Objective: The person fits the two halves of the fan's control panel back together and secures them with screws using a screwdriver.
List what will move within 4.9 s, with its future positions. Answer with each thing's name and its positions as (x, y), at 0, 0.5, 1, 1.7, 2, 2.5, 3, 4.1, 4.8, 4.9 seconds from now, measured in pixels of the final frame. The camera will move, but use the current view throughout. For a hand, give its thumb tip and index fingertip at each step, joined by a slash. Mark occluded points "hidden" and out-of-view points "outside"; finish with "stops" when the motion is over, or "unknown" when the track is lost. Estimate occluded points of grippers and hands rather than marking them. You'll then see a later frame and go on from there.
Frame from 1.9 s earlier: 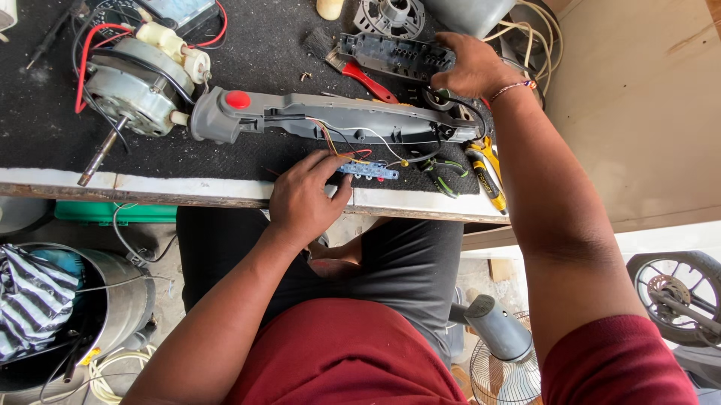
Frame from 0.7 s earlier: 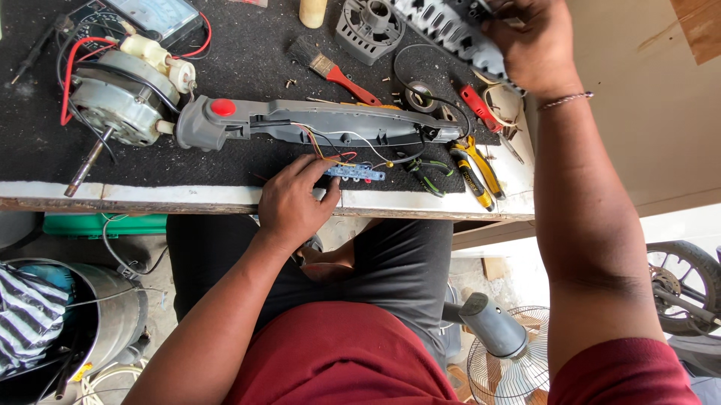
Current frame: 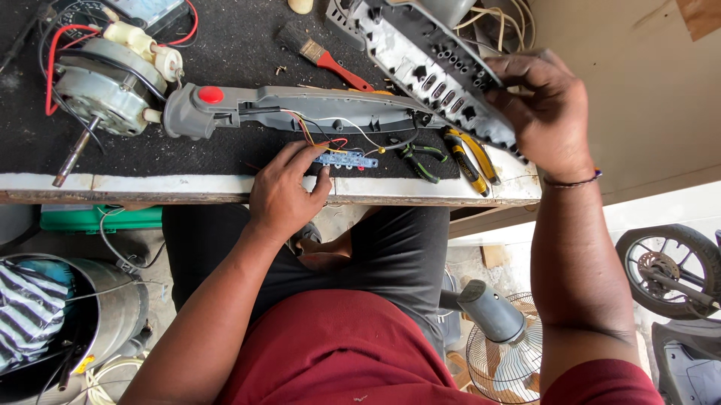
black plastic control panel cover: (437, 77) (400, 142) (331, 226) (305, 209) (321, 189) (341, 154) stops
blue push-button switch block: (347, 161) (343, 161) (343, 161) (352, 157) (363, 153) (357, 155) (352, 158) (347, 154) (344, 160) (344, 159)
left hand: (322, 168)/(326, 146) (330, 189)/(319, 157) (264, 218)/(263, 209) (249, 200)/(260, 201) (272, 168)/(278, 192) (293, 138)/(298, 155) (263, 175)/(252, 182) (294, 187)/(295, 169) (315, 167)/(323, 152) (313, 164)/(323, 151)
right hand: (488, 92)/(490, 72) (444, 152)/(441, 129) (389, 178)/(385, 171) (373, 171)/(373, 150) (383, 161)/(384, 144) (376, 164)/(378, 150) (372, 168)/(375, 153) (367, 163)/(369, 152) (371, 166)/(366, 150) (373, 164)/(370, 151)

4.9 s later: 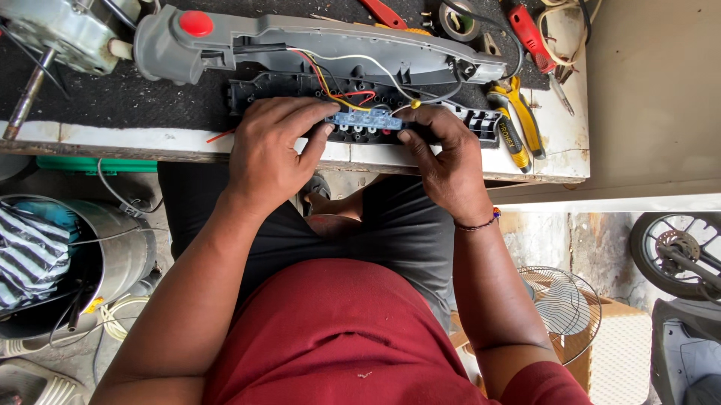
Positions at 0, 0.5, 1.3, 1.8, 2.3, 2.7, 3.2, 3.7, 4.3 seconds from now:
left hand: (327, 122)/(339, 107) (323, 120)/(333, 105) (320, 124)/(327, 109) (318, 124)/(327, 110) (316, 122)/(325, 111) (319, 120)/(327, 112) (318, 123)/(326, 118) (319, 122)/(327, 116) (330, 147)/(325, 112)
right hand: (401, 128)/(398, 110) (399, 126)/(395, 112) (389, 132)/(391, 114) (387, 132)/(389, 117) (388, 127)/(389, 113) (388, 127)/(388, 113) (388, 143)/(396, 114) (392, 149)/(399, 119) (388, 148)/(395, 125)

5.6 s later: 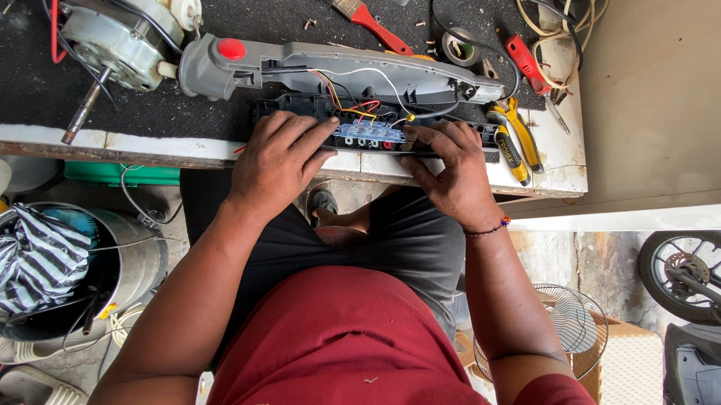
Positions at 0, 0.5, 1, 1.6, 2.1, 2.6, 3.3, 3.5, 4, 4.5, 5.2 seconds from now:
right hand: (401, 157)/(408, 131) (401, 155)/(410, 127) (399, 156)/(414, 130) (399, 157)/(409, 134) (400, 154)/(401, 131) (400, 152)/(401, 127) (400, 152)/(400, 128) (400, 151)/(399, 125) (399, 154)/(398, 127) (399, 157)/(399, 128) (448, 7)/(442, 2)

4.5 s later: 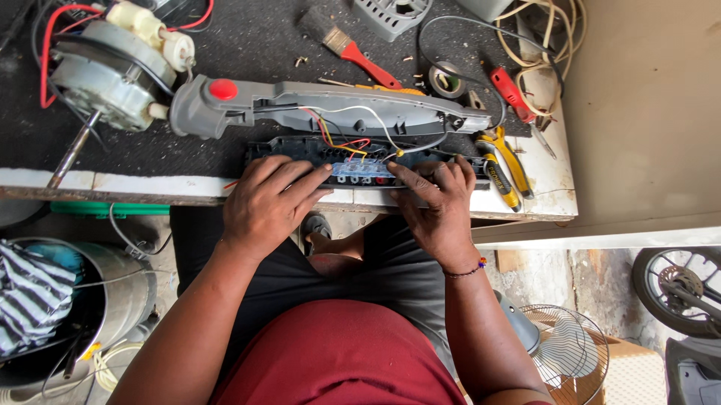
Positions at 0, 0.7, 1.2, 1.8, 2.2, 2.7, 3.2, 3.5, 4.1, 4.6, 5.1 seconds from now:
black plastic control panel cover: (366, 163) (365, 162) (364, 155) (363, 152) (356, 150) (359, 151) (365, 155) (367, 153) (341, 155) (349, 160) (348, 162)
blue push-button switch block: (362, 170) (365, 169) (364, 164) (360, 163) (358, 164) (359, 163) (362, 167) (356, 165) (334, 169) (334, 175) hidden
small metal screw: (304, 60) (304, 60) (304, 60) (304, 60) (304, 60) (306, 52) (356, 12) (357, 54) (317, 165) (322, 170) hidden
left hand: (325, 188)/(331, 167) (329, 188)/(328, 166) (330, 183)/(327, 161) (323, 178)/(326, 160) (323, 178)/(323, 157) (324, 180)/(323, 155) (325, 180)/(326, 159) (324, 180)/(318, 162) (326, 185)/(320, 158) (324, 188)/(319, 164) (322, 190)/(318, 165)
right hand: (392, 191)/(391, 164) (433, 47)/(427, 42) (415, 56)/(412, 57) (377, 46)/(368, 46) (314, 62)/(299, 59) (312, 54)/(313, 49) (364, 13)/(353, 12) (365, 64)/(354, 53) (333, 170)/(322, 163) (329, 166)/(322, 161) (325, 170)/(323, 169)

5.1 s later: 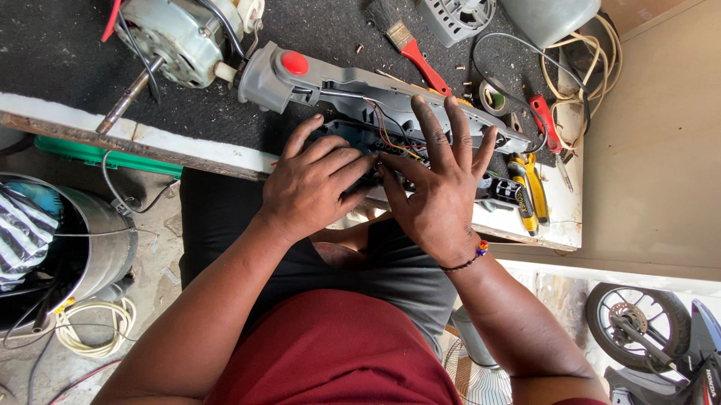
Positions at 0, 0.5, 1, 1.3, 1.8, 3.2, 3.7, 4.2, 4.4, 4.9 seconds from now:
black plastic control panel cover: (403, 161) (404, 157) (403, 157) (403, 157) (403, 157) (430, 161) stops
blue push-button switch block: hidden hidden hidden hidden (401, 175) (418, 171) stops
right hand: (381, 165)/(379, 164) (385, 170)/(380, 159) (385, 168)/(378, 159) (388, 163)/(382, 156) (396, 170)/(387, 155) (577, 150)/(584, 133) (565, 110)/(561, 101) (572, 127)/(575, 119) (581, 118)/(590, 105) (542, 122)/(543, 114)

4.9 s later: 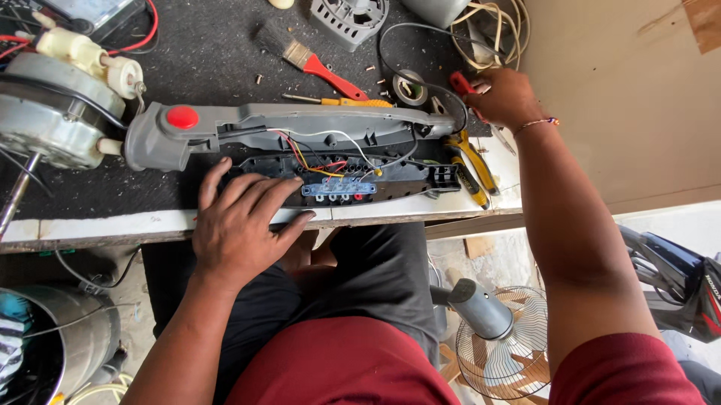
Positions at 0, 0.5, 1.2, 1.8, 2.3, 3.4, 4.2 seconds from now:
black plastic control panel cover: (342, 181) (329, 188) (341, 186) (342, 187) (314, 195) stops
red-handled screwdriver: (471, 97) (497, 77) (528, 167) (429, 189) (450, 166) (439, 170) (420, 161)
small metal screw: hidden hidden hidden hidden (272, 175) (309, 202) (307, 196)
left hand: (309, 207)/(298, 183) (278, 197)/(287, 179) (290, 184)/(302, 180) (269, 177)/(279, 183) (275, 182)/(262, 177) (303, 208)/(308, 197) (304, 203)/(309, 186)
right hand: (467, 95)/(468, 88) (497, 67)/(498, 52) (569, 173)/(579, 146) (462, 200)/(514, 154) (483, 174)/(546, 123) (474, 176)/(528, 117) (458, 160)/(482, 120)

